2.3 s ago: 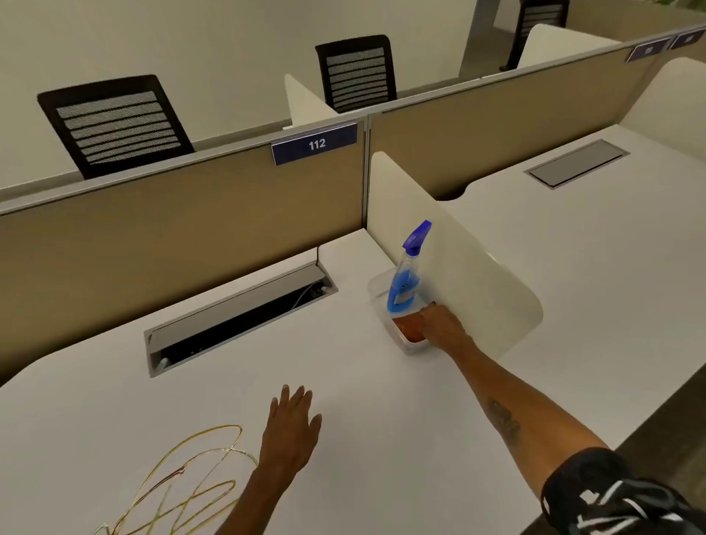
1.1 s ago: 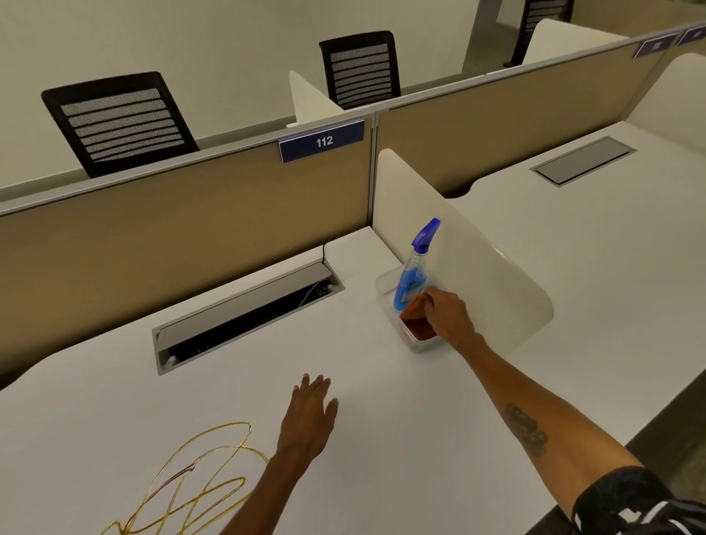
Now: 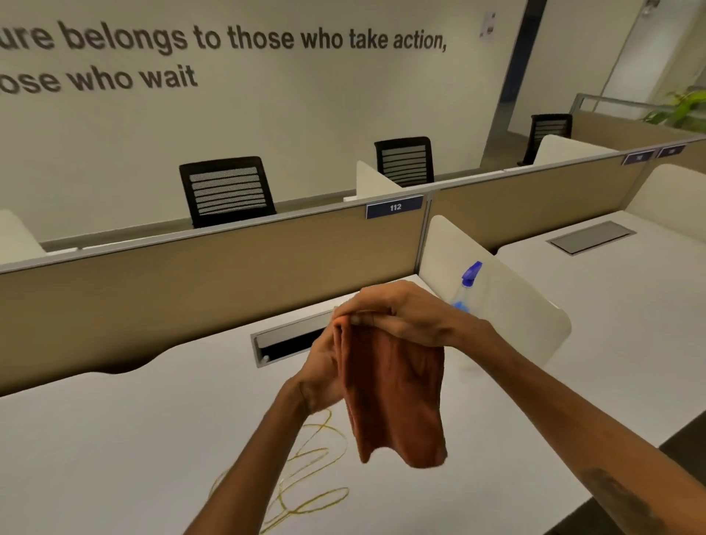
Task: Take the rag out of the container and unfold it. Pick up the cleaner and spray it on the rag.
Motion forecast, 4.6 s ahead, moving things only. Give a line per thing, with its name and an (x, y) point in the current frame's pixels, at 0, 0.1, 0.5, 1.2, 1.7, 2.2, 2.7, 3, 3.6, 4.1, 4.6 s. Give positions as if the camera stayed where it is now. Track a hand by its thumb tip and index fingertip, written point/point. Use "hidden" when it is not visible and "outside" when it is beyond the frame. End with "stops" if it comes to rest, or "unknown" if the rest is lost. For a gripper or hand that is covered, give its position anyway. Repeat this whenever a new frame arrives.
orange rag: (390, 392) (382, 387) (376, 394) (371, 364) (371, 350) (383, 343) (383, 345) (375, 347) (330, 358) (239, 384) (201, 401)
blue spray cleaner bottle: (463, 293) (463, 293) (463, 293) (463, 293) (463, 293) (461, 297) (459, 297) (461, 296) (431, 318) (305, 457) (263, 511)
left hand: (344, 311)/(376, 319) (325, 314)/(379, 331) (351, 337)/(370, 344) (346, 321)/(370, 332) (350, 319)/(369, 330) (363, 317)/(377, 326) (360, 321)/(375, 329) (352, 321)/(367, 329) (298, 326)/(321, 335) (190, 350)/(237, 351) (133, 372)/(200, 363)
right hand: (355, 314)/(335, 306) (345, 317)/(330, 306) (348, 306)/(342, 305) (378, 306)/(378, 299) (449, 309)/(456, 307) (456, 288)/(475, 283) (455, 286)/(466, 284) (456, 287)/(466, 285) (420, 291)/(421, 284) (279, 414)/(271, 398) (218, 462)/(230, 459)

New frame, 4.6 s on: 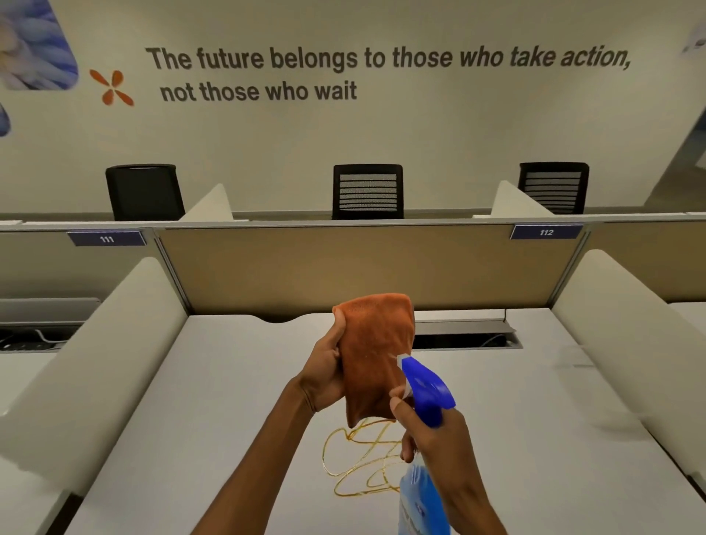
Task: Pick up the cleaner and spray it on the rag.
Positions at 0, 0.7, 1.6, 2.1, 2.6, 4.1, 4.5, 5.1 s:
orange rag: (376, 355) (362, 341) (352, 346) (367, 359) (365, 352) (363, 348) (366, 343) (364, 352)
blue spray cleaner bottle: (424, 458) (405, 468) (442, 466) (436, 438) (441, 442) (446, 464) (426, 486) (461, 436)
left hand: (338, 316)/(376, 325) (322, 303)/(364, 312) (308, 304)/(351, 311) (329, 317)/(365, 327) (327, 311)/(362, 320) (326, 307)/(360, 314) (329, 303)/(365, 313) (328, 310)/(361, 321)
right hand: (395, 404)/(403, 406) (371, 419)/(385, 410) (415, 410)/(423, 403) (412, 380)/(416, 382) (413, 378)/(423, 380) (414, 417)/(420, 407) (383, 441)/(399, 433) (434, 373)/(441, 373)

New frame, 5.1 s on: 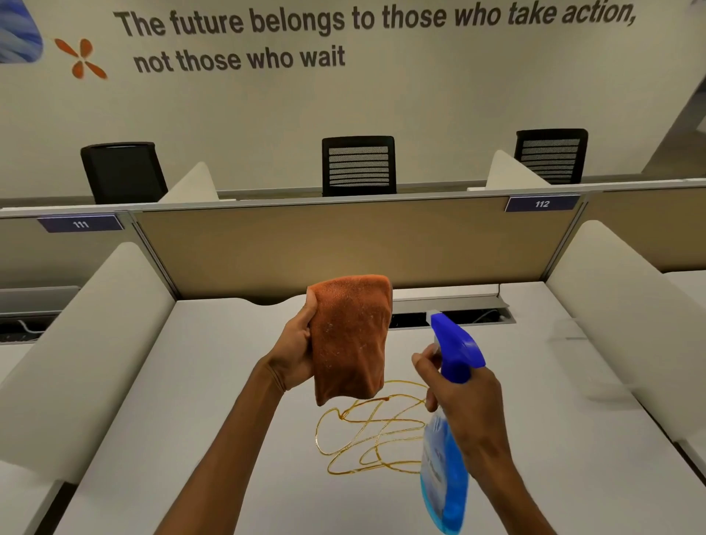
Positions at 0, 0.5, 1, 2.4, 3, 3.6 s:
orange rag: (350, 336) (358, 330) (360, 322) (439, 327) (491, 345) (497, 352)
blue spray cleaner bottle: (448, 425) (464, 447) (452, 486) (541, 425) (645, 408) (663, 397)
left hand: (309, 295)/(346, 305) (314, 288)/(355, 298) (314, 282)/(358, 287) (401, 287)/(436, 299) (455, 307)/(482, 316) (459, 313)/(490, 322)
right hand: (419, 360)/(428, 359) (436, 391)/(444, 386) (411, 433)/(426, 419) (517, 383)/(518, 380) (641, 380)/(654, 366) (664, 376)/(681, 366)

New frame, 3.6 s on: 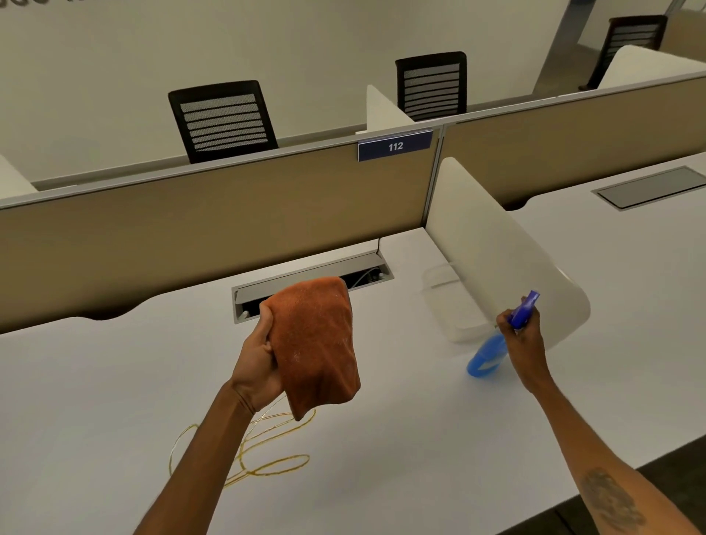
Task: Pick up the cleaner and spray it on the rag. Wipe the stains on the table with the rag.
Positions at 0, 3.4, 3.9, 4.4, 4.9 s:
orange rag: (313, 344) outside outside (228, 497) outside
blue spray cleaner bottle: (501, 338) (358, 441) (358, 441) hidden hidden
left hand: (261, 308)/(305, 309) (128, 519)/(147, 484) unknown

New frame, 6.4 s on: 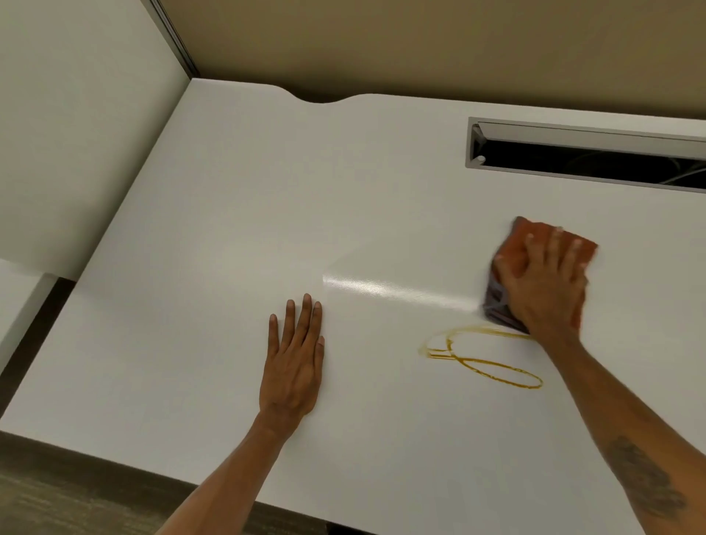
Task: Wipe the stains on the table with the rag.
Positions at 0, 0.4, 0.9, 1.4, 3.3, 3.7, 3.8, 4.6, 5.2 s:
orange rag: (539, 276) (495, 276) (387, 338) (560, 338) (591, 297) (429, 267) (383, 279) (626, 306) (455, 245)
right hand: (505, 262)/(535, 241) (462, 259)/(489, 236) (360, 331)/(370, 293) (520, 319)/(543, 290) (555, 242)/(615, 249) (375, 255)/(406, 220) (335, 271)/(360, 230) (584, 289)/(604, 266) (418, 235)/(440, 209)

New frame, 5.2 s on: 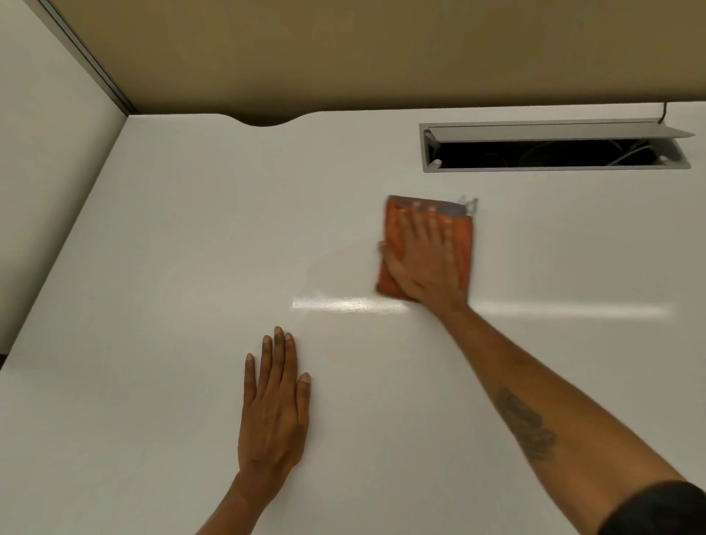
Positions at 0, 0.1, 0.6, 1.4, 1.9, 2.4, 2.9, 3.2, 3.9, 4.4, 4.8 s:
orange rag: (426, 250) (392, 253) (440, 257) (482, 241) (366, 302) (368, 468) (700, 484) (510, 461) outside (479, 386) (641, 379)
left hand: (298, 376)/(284, 337) (299, 376)/(284, 336) (308, 382)/(295, 341) (305, 380)/(295, 339) (298, 380)/(279, 340) (300, 391)/(286, 349) (303, 386)/(290, 347) (301, 386)/(291, 348) (312, 393)/(298, 352) (307, 388)/(295, 348) (312, 392)/(302, 351)
right hand: (387, 246)/(405, 216) (348, 256)/(362, 225) (405, 258)/(413, 224) (444, 237)/(457, 208) (330, 322)/(324, 282) (314, 481)/(316, 424) (646, 451)/(661, 404) (466, 449)/(481, 397) outside (436, 387)/(449, 343) (605, 366)/(609, 329)

